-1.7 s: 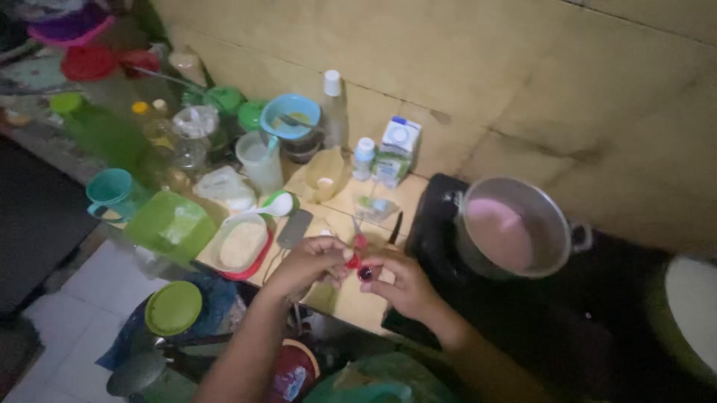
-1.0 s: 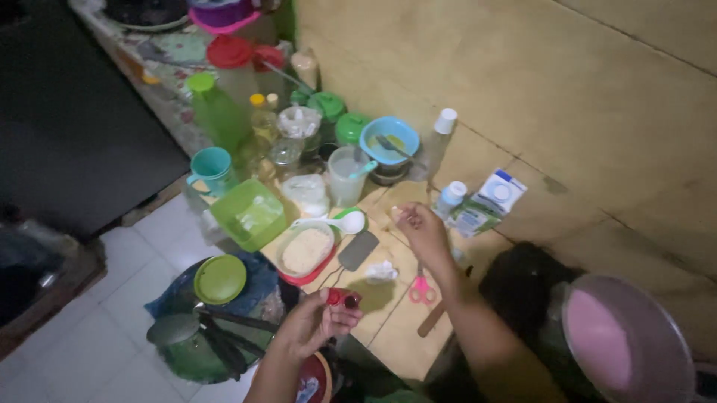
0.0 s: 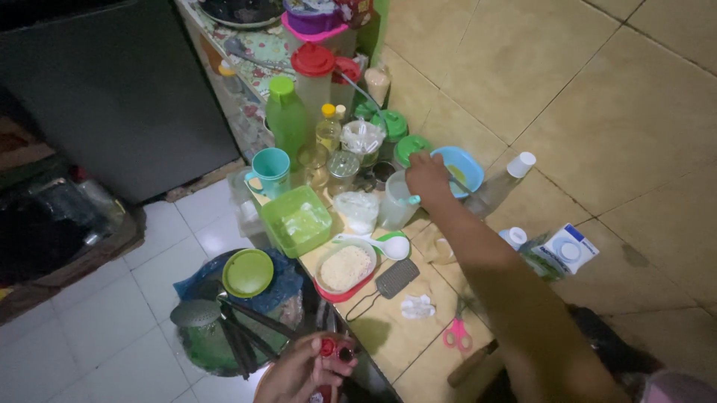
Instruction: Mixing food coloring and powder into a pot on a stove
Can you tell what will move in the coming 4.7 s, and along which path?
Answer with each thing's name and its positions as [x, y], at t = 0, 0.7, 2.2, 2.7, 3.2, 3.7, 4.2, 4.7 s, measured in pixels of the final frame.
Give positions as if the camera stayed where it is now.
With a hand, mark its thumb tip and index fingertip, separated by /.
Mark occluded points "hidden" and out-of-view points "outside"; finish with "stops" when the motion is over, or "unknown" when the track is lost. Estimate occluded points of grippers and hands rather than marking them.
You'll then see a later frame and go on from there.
small food coloring bottle: [345, 355] [351, 355] [380, 370] [540, 352] [663, 391] [669, 393] [671, 398] outside
small red bottle cap: [327, 347] [333, 348] [363, 359] [521, 335] [657, 384] [663, 391] [669, 399] outside
metal spoon: hidden hidden [445, 205] outside outside outside outside outside
left hand: [319, 340]/[347, 341] [324, 340]/[348, 343] [356, 350]/[376, 358] [517, 324]/[519, 335] [669, 384]/[647, 364] [683, 402]/[649, 365] outside/[653, 374] outside/[652, 394]
right hand: [413, 176]/[415, 174] [416, 196]/[416, 188] [458, 215]/[452, 208] outside outside outside outside outside

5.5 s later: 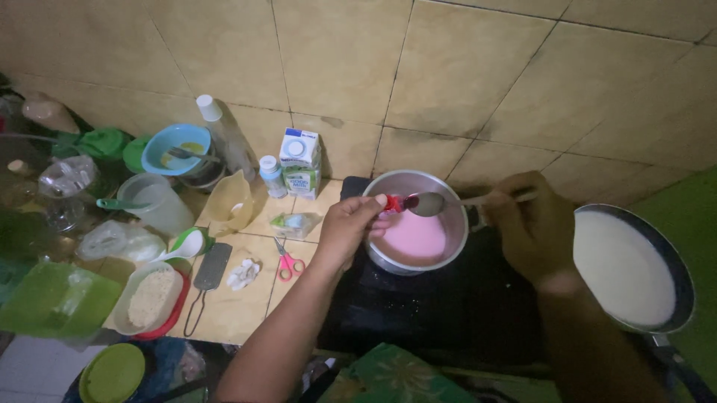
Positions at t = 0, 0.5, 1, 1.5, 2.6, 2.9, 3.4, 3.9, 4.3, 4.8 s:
small food coloring bottle: [392, 205] [368, 199] [347, 216] [343, 223] [345, 228] stops
small red bottle cap: [389, 203] [357, 198] [330, 216] [327, 223] [329, 229] stops
metal spoon: [462, 201] [455, 206] [405, 222] [412, 253] [402, 247] [399, 211] [396, 243] [407, 216] [423, 228] [409, 213]
left hand: [380, 200]/[381, 206] [349, 190]/[357, 201] [319, 213]/[333, 220] [316, 219]/[330, 225] [316, 224]/[330, 231] stops
right hand: [492, 190]/[496, 199] [511, 204]/[514, 195] [413, 226]/[422, 226] [416, 251]/[421, 250] [411, 237]/[406, 240] [407, 208]/[406, 211] [401, 246]/[395, 243] [419, 213]/[414, 216] [430, 236]/[433, 243] [418, 208]/[420, 211]

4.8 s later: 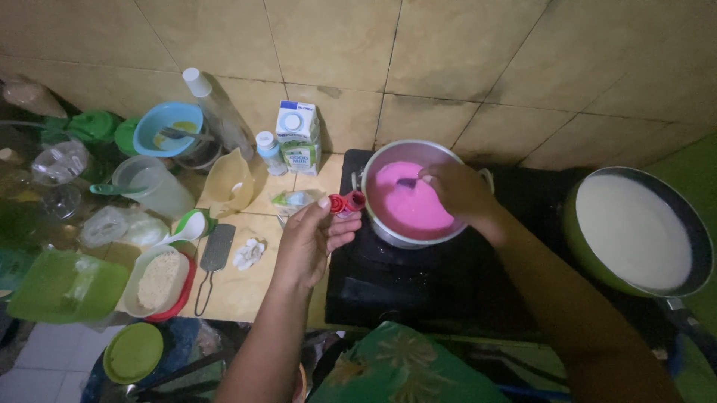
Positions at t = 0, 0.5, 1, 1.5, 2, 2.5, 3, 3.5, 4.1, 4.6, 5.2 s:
small food coloring bottle: [353, 203] [354, 203] [362, 190] [385, 178] [387, 179] [389, 180] [390, 179] [396, 179] [406, 189] [413, 188] [382, 180]
small red bottle cap: [335, 204] [338, 204] [349, 190] [382, 179] hidden hidden hidden [391, 180] [400, 188] [407, 187] [372, 180]
metal spoon: [417, 181] [399, 197] [459, 199] [468, 191] [473, 194] [472, 195] [474, 193] [476, 193] [481, 178] [483, 173] [485, 171]
left hand: [323, 200]/[337, 206] [327, 199]/[341, 206] [337, 185]/[349, 191] [377, 177]/[371, 177] [393, 184]/[378, 176] [397, 187]/[379, 175] [399, 187]/[378, 173] [385, 179]/[378, 174] [397, 185]/[391, 189] [401, 185]/[398, 190] [360, 177]/[373, 183]
right hand: [426, 176]/[428, 179] [403, 205]/[397, 198] [472, 196]/[470, 202] [525, 184]/[511, 190] [533, 182]/[514, 191] [529, 184]/[511, 193] [533, 184]/[513, 194] [534, 183]/[522, 191] [523, 152]/[516, 169] [516, 149]/[507, 163] [568, 148]/[535, 172]

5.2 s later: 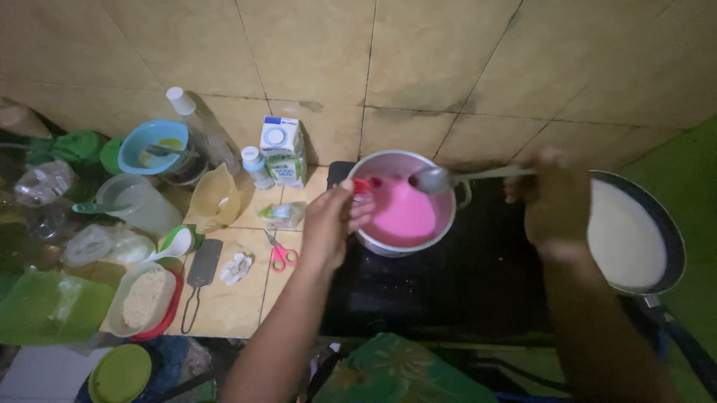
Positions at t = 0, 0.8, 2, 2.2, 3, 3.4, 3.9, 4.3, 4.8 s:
small food coloring bottle: [367, 187] [283, 215] stops
small red bottle cap: [357, 187] [265, 221] [268, 224] [268, 225] [272, 227] [268, 227] [265, 228] [266, 225] [267, 223]
metal spoon: [465, 177] [401, 231] [394, 199] [404, 185] [399, 202] [417, 194] [377, 207] [407, 182] [409, 236]
left hand: [345, 185]/[358, 190] [248, 216]/[280, 218] [250, 220]/[284, 223] [251, 220]/[285, 224] [255, 224]/[286, 228] [252, 224]/[284, 227] [248, 225]/[282, 227] [249, 223]/[282, 225] [252, 221]/[282, 224]
right hand: [542, 154]/[512, 178] [408, 218]/[410, 222] [405, 188]/[401, 194] [413, 183]/[409, 180] [414, 197]/[411, 195] [420, 199]/[422, 203] [390, 198]/[390, 204] [410, 182]/[406, 179] [425, 237]/[421, 229]

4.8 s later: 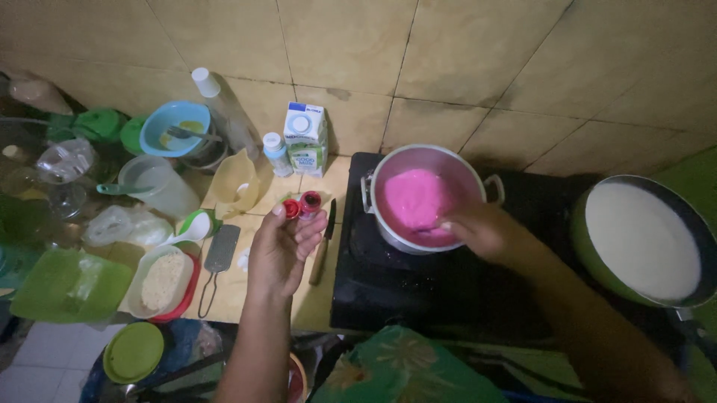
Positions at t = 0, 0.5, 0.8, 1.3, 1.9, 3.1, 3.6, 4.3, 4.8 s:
small food coloring bottle: [309, 204] [287, 207] [261, 213] [188, 261] [190, 232] [268, 227] [273, 222] [279, 217] [279, 217]
small red bottle cap: [290, 208] [267, 213] [236, 221] [157, 280] [164, 247] [256, 217] [267, 215] [277, 213] [277, 213]
metal spoon: [431, 228] [461, 197] [392, 147] [165, 166] [161, 172] stops
left hand: [276, 205]/[304, 210] [252, 214]/[276, 212] [218, 228]/[244, 219] [130, 291]/[160, 273] [136, 255]/[165, 249] [245, 247]/[239, 232] [202, 263]/[230, 249] [270, 255]/[272, 257] [252, 261]/[254, 241]
right hand: [448, 231]/[443, 222] [494, 214]/[488, 211] [462, 138]/[447, 138] [192, 166]/[174, 158] [172, 268]/[146, 235] [260, 236]/[254, 224] [279, 220]/[278, 213] [274, 248]/[273, 251] [270, 239]/[270, 225]

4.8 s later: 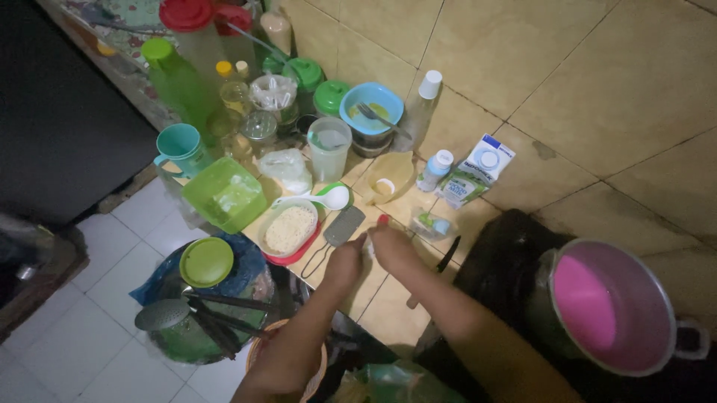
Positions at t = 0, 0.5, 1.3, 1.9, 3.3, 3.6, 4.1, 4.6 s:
metal spoon: [329, 141] [329, 141] [329, 141] [329, 141] [328, 135] [342, 126] [359, 129] [368, 139]
yellow plastic funnel scoop: [388, 178] [388, 178] [383, 172] [360, 217] [333, 251] stops
left hand: [357, 252]/[364, 235] [363, 237]/[361, 230] [277, 171]/[273, 165] [334, 247]/[334, 243] [281, 163]/[279, 161] [282, 165]/[279, 153] [277, 161]/[271, 144] [265, 169]/[258, 158]
right hand: [382, 242]/[384, 228] [384, 235]/[384, 236] [384, 220]/[383, 205] [369, 265]/[367, 264] [336, 121]/[342, 123] [352, 121]/[352, 124] [380, 131]/[379, 133] [383, 137]/[388, 134]

